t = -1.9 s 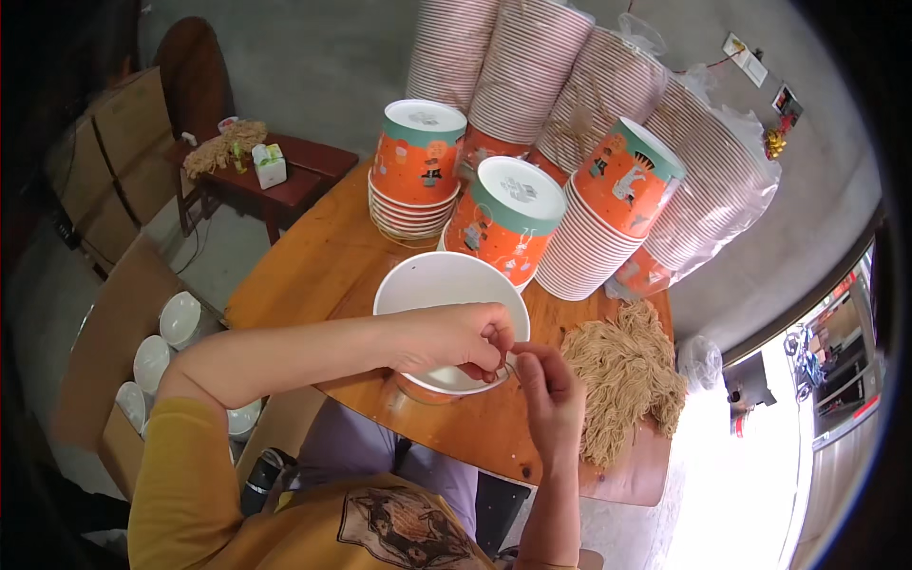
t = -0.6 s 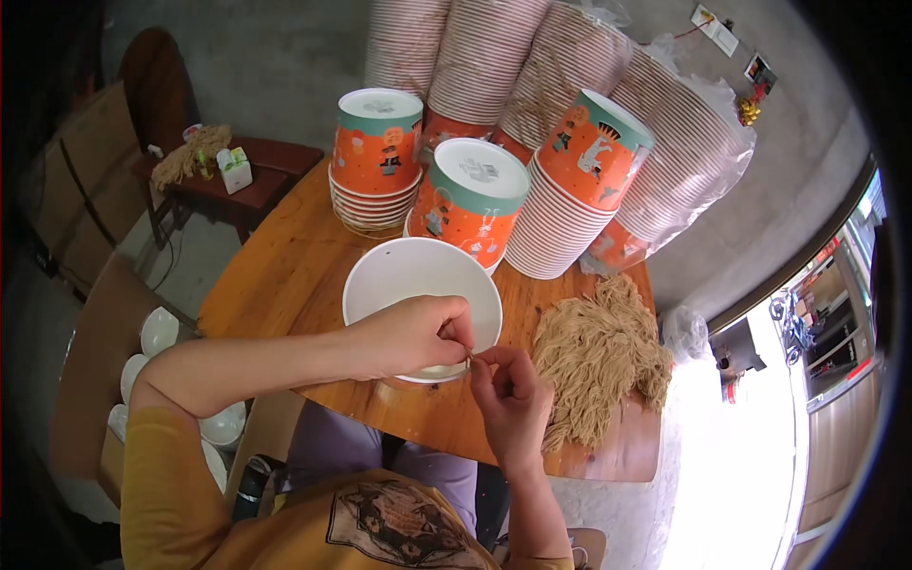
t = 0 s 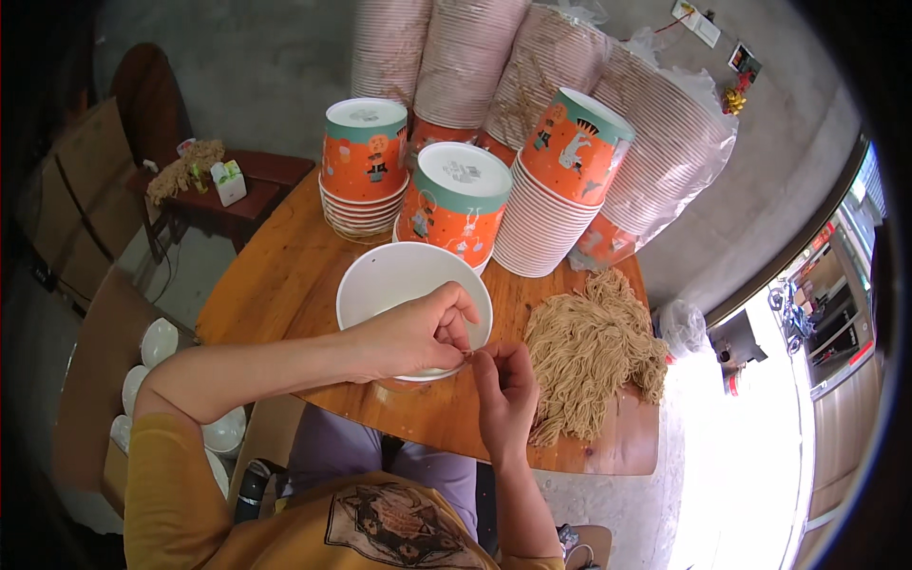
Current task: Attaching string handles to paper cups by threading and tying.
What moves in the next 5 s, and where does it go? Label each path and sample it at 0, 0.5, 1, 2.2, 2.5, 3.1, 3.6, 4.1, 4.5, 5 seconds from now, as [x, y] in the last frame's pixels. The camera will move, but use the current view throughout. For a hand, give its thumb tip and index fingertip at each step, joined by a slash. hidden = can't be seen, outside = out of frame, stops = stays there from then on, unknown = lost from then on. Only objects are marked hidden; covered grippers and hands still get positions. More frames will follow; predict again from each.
left hand: [463, 360]/[472, 326] [465, 354]/[488, 297] [466, 357]/[478, 306] [458, 360]/[466, 335] [459, 358]/[459, 351] [463, 357]/[461, 354] [461, 368]/[460, 362] [462, 367]/[454, 360] [461, 367]/[456, 363] [459, 372]/[450, 371]
right hand: [480, 353]/[481, 357] [483, 350]/[479, 352] [482, 352]/[487, 349] [481, 354]/[485, 348] [486, 356]/[489, 350] [493, 363]/[494, 351] [477, 367]/[483, 360] [478, 370]/[486, 368] [478, 377]/[485, 369] [471, 375]/[476, 371]

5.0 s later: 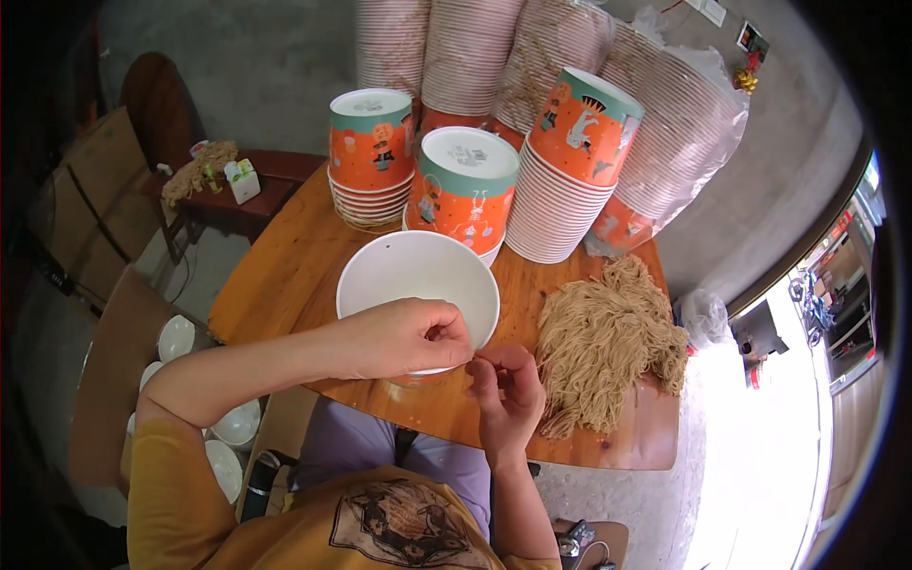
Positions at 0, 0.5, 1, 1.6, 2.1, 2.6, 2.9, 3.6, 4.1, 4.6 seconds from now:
left hand: [463, 358]/[455, 358] [458, 357]/[451, 354] [455, 361]/[449, 355] [459, 363]/[451, 355] [463, 354]/[459, 348] [459, 357]/[453, 353] [456, 355]/[454, 353] [464, 349]/[456, 343] [464, 348]/[457, 347] [468, 329]/[462, 330]

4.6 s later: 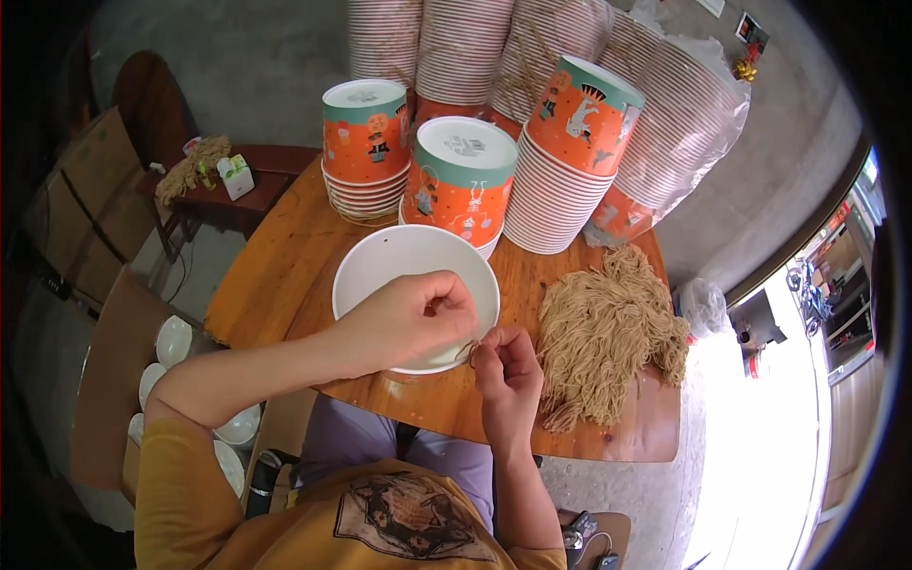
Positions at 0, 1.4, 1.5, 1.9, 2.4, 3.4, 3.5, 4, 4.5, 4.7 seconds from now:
tan string: [469, 349] [463, 340] [474, 339] [453, 358] [469, 333] [454, 342] [456, 342] [490, 307] [486, 323] [481, 324]
left hand: [470, 325]/[464, 326] [461, 333]/[462, 334] [464, 332]/[464, 333] [459, 330]/[458, 329] [470, 330]/[476, 330] [475, 314]/[472, 320] [482, 316]/[476, 322] [494, 324]/[485, 333] [490, 332]/[486, 345] [492, 332]/[490, 342]
right hand: [480, 347]/[484, 346] [486, 334]/[494, 330] [498, 335]/[508, 331] [483, 372]/[493, 364] [486, 317]/[477, 328] [500, 364]/[508, 353] [499, 353]/[501, 353] [517, 273]/[496, 283] [516, 256]/[499, 259] [501, 254]/[484, 258]

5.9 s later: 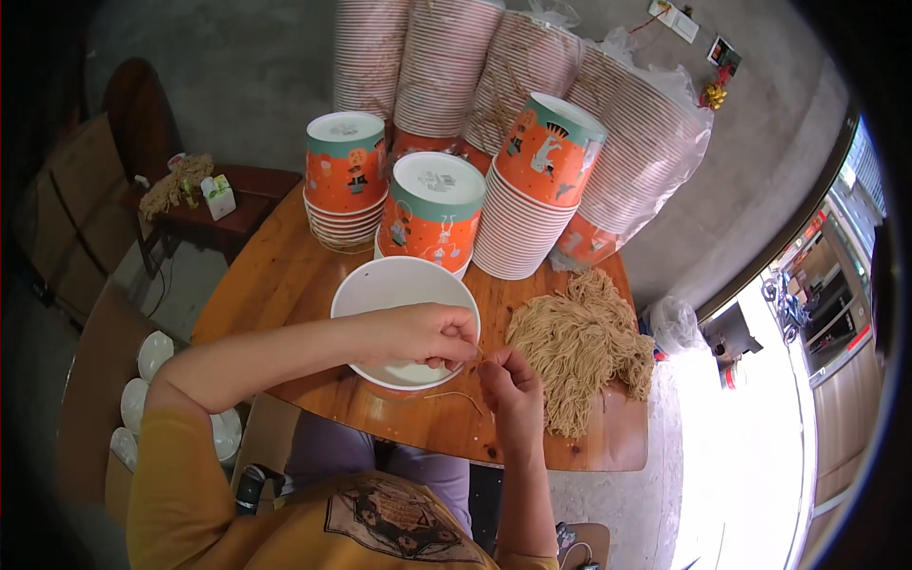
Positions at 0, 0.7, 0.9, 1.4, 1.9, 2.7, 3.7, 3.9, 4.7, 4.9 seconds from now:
left hand: [473, 355]/[468, 355] [463, 364]/[467, 355] [466, 367]/[471, 353] [462, 374]/[474, 354] [468, 374]/[481, 352] [473, 367]/[478, 350] [467, 377]/[468, 363] [468, 383]/[468, 368] [473, 373]/[472, 364] [477, 374]/[481, 354]
right hand: [484, 364]/[487, 369] [510, 369]/[514, 363] [504, 366]/[516, 349] [475, 371]/[481, 366] [496, 373]/[499, 365] [497, 378]/[508, 369] [482, 378]/[492, 375] [484, 380]/[493, 378] [482, 383]/[492, 381] [490, 381]/[496, 379]

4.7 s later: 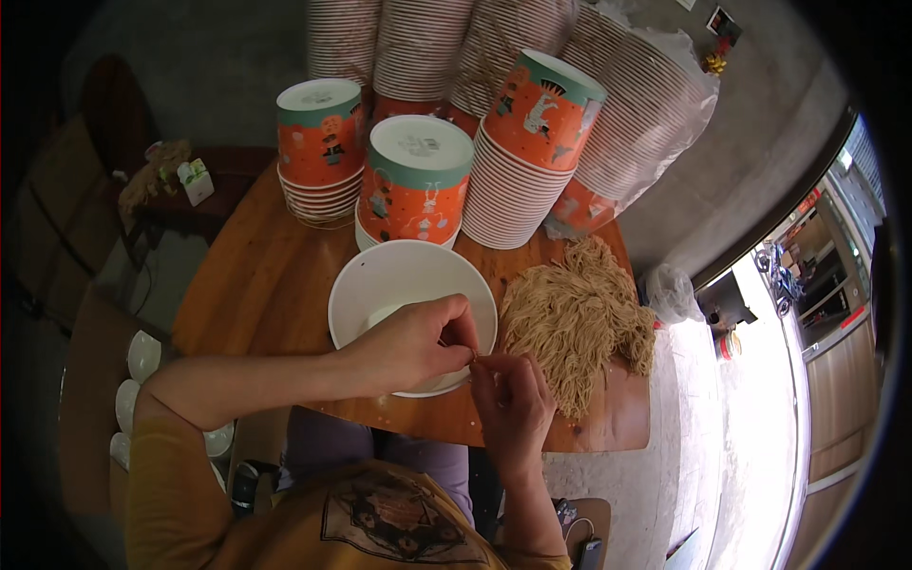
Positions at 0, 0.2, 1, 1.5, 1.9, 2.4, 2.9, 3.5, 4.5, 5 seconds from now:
left hand: [467, 357]/[465, 347] [472, 357]/[475, 336] [478, 355]/[482, 323] [473, 354]/[481, 326] [474, 357]/[482, 329] [461, 357]/[461, 349] [456, 356]/[458, 351] [473, 362]/[471, 352] [473, 358]/[466, 356] [470, 358]/[462, 352]

